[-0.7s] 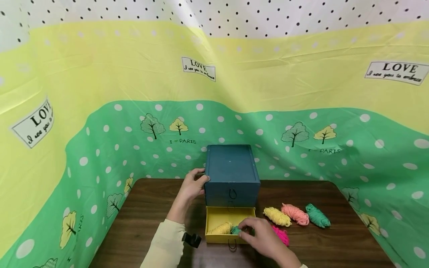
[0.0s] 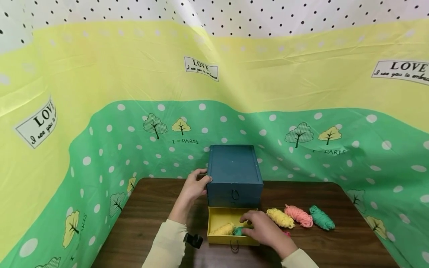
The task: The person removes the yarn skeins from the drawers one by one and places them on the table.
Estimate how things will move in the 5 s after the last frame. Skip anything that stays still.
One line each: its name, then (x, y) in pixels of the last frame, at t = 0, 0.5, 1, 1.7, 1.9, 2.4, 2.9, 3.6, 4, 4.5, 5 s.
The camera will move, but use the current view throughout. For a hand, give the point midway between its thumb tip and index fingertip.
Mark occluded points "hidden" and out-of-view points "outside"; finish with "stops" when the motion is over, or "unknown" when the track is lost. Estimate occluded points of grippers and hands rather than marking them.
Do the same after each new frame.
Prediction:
green yarn skein: (241, 231) (242, 230) (241, 231) (246, 223) (247, 221) (263, 217) (281, 219) (298, 231) (303, 238) (303, 240) (305, 241)
right hand: (246, 230) (247, 232) (245, 234) (249, 223) (251, 221) (267, 216) (286, 219) (305, 232) (307, 236) (304, 234) (290, 225)

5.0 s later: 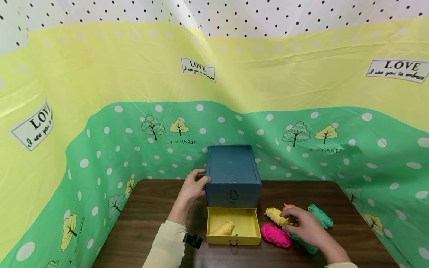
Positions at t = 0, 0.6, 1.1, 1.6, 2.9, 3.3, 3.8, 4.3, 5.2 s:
yellow yarn skein: (223, 229) (223, 229) (223, 229) (223, 229) (221, 230) (222, 230) (225, 230) (232, 227) (253, 217)
right hand: (288, 224) (262, 226) (248, 228) (240, 227) (232, 232) (233, 233) (236, 231) (243, 226) (265, 218)

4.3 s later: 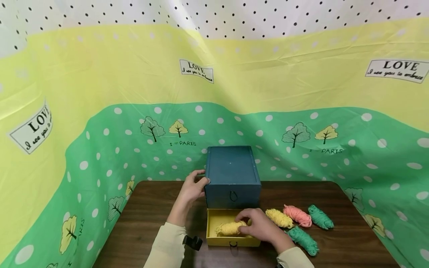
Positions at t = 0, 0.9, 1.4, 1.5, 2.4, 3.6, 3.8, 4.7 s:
yellow yarn skein: (231, 229) (252, 219) (271, 218) (274, 218) (316, 230) (320, 236) (324, 238) (324, 238)
right hand: (242, 227) (265, 219) (285, 219) (289, 219) (333, 231) (334, 235) (329, 232) (283, 236)

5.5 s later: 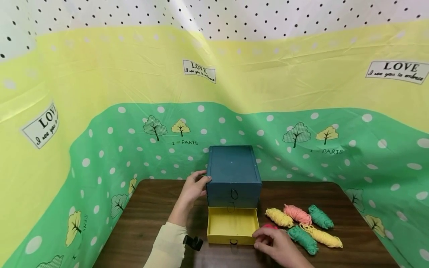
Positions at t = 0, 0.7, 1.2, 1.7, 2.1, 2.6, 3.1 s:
yellow drawer: (233, 226) (233, 226) (234, 225) (232, 224) (232, 221) (233, 217) (232, 214)
right hand: (260, 244) (246, 251) (239, 252) (239, 247) (239, 240) (239, 230) (238, 222)

